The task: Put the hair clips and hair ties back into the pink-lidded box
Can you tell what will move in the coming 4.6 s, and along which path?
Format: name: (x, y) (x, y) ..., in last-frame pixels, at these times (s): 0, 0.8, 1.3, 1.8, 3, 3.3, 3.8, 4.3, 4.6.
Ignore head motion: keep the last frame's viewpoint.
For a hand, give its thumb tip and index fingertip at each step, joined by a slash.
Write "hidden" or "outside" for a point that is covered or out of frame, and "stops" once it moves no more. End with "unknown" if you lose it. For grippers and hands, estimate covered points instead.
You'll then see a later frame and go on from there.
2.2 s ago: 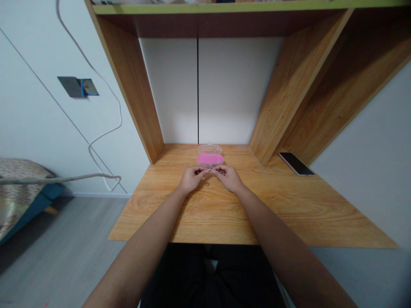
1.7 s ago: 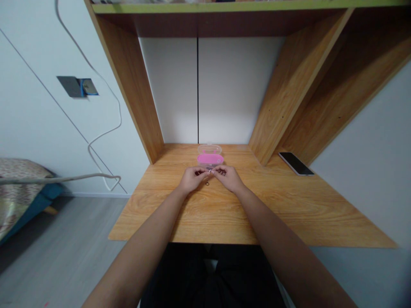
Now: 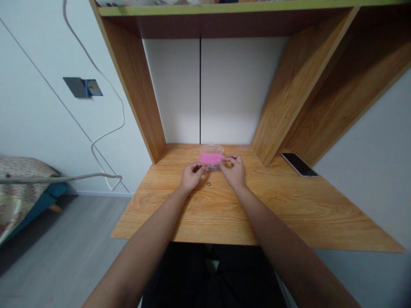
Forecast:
left hand: (207, 167)/(207, 167) (200, 167)/(202, 164) (196, 178)/(199, 177) (198, 178)/(198, 177) (205, 173)/(208, 174) stops
right hand: (220, 162)/(221, 161) (222, 158)/(222, 159) (218, 170)/(217, 171) (209, 183)/(209, 182) (209, 185)/(208, 184) (210, 182)/(210, 183) (210, 183)/(209, 184) (210, 183)/(209, 182) (211, 180)/(210, 180)

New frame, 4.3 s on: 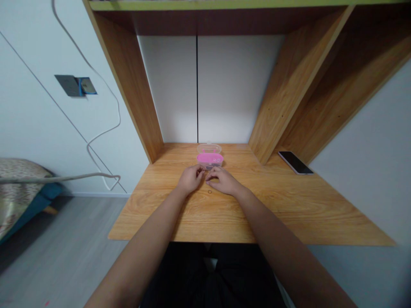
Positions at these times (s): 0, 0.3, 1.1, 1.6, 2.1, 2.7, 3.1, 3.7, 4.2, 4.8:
thin brown hair tie: (209, 192) (209, 192) (209, 190) (209, 189) (215, 176) (214, 176) (208, 180) stops
left hand: (204, 173)/(207, 172) (205, 174)/(206, 173) (203, 172)/(206, 171) (203, 172)/(206, 171) (203, 173)/(207, 171) (205, 173)/(208, 173) (205, 173)/(207, 173) (207, 174)/(208, 174) (208, 168)/(205, 166) (207, 167)/(203, 164)
right hand: (208, 182)/(207, 181) (209, 179)/(208, 179) (209, 188)/(210, 190) (212, 187)/(211, 188) (216, 176)/(216, 177) (216, 176)/(214, 175) (210, 182)/(208, 181) (211, 175)/(210, 174) (213, 167)/(213, 164) (218, 162)/(220, 161)

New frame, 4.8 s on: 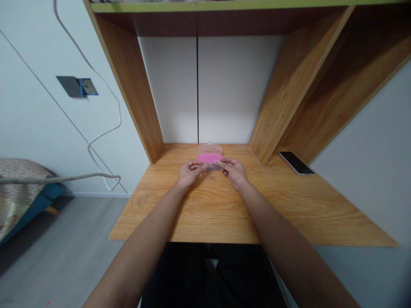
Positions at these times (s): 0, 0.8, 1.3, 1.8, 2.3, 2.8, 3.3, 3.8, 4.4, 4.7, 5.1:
left hand: (207, 167)/(203, 165) (212, 172)/(207, 170) (212, 174)/(207, 171) (212, 173)/(207, 170) (212, 174)/(208, 170) (211, 172)/(207, 169) (211, 171)/(207, 168) (207, 166)/(204, 165) (199, 166)/(198, 161) (198, 165)/(198, 162) (206, 176)/(208, 174)
right hand: (218, 162)/(221, 162) (211, 170)/(214, 167) (211, 171)/(211, 168) (209, 174)/(207, 169) (210, 174)/(209, 172) (210, 174)/(208, 170) (211, 172)/(210, 171) (213, 167)/(213, 166) (212, 158)/(213, 157) (213, 160)/(213, 157) (217, 177)/(216, 175)

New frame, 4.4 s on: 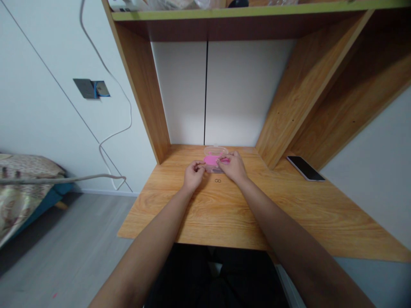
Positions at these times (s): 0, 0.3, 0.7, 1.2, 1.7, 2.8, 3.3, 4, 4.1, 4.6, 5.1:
left hand: (205, 168)/(205, 163) (204, 168)/(204, 164) (213, 178)/(214, 177) (215, 182)/(216, 183) (214, 178)/(215, 178) (216, 178)/(218, 176) (218, 176)/(216, 173) (219, 176)/(215, 172) (219, 176)/(216, 172) (218, 174)/(216, 172) (219, 174)/(218, 178)
right hand: (218, 161)/(219, 159) (220, 162)/(220, 160) (223, 180)/(222, 178) (220, 183)/(220, 183) (221, 183)/(220, 183) (218, 176)/(217, 175) stops

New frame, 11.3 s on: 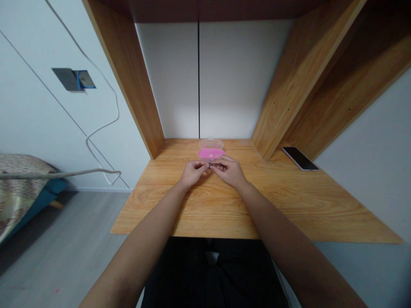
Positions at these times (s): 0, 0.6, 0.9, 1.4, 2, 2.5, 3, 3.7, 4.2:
left hand: (211, 165)/(211, 167) (209, 162)/(209, 165) (205, 158)/(206, 161) (207, 160)/(207, 163) (212, 164)/(212, 166) (213, 165)/(212, 166) stops
right hand: (212, 167)/(210, 164) (214, 164)/(212, 162) (219, 160)/(218, 158) (217, 161)/(216, 159) (213, 165)/(211, 162) (213, 165)/(211, 163) stops

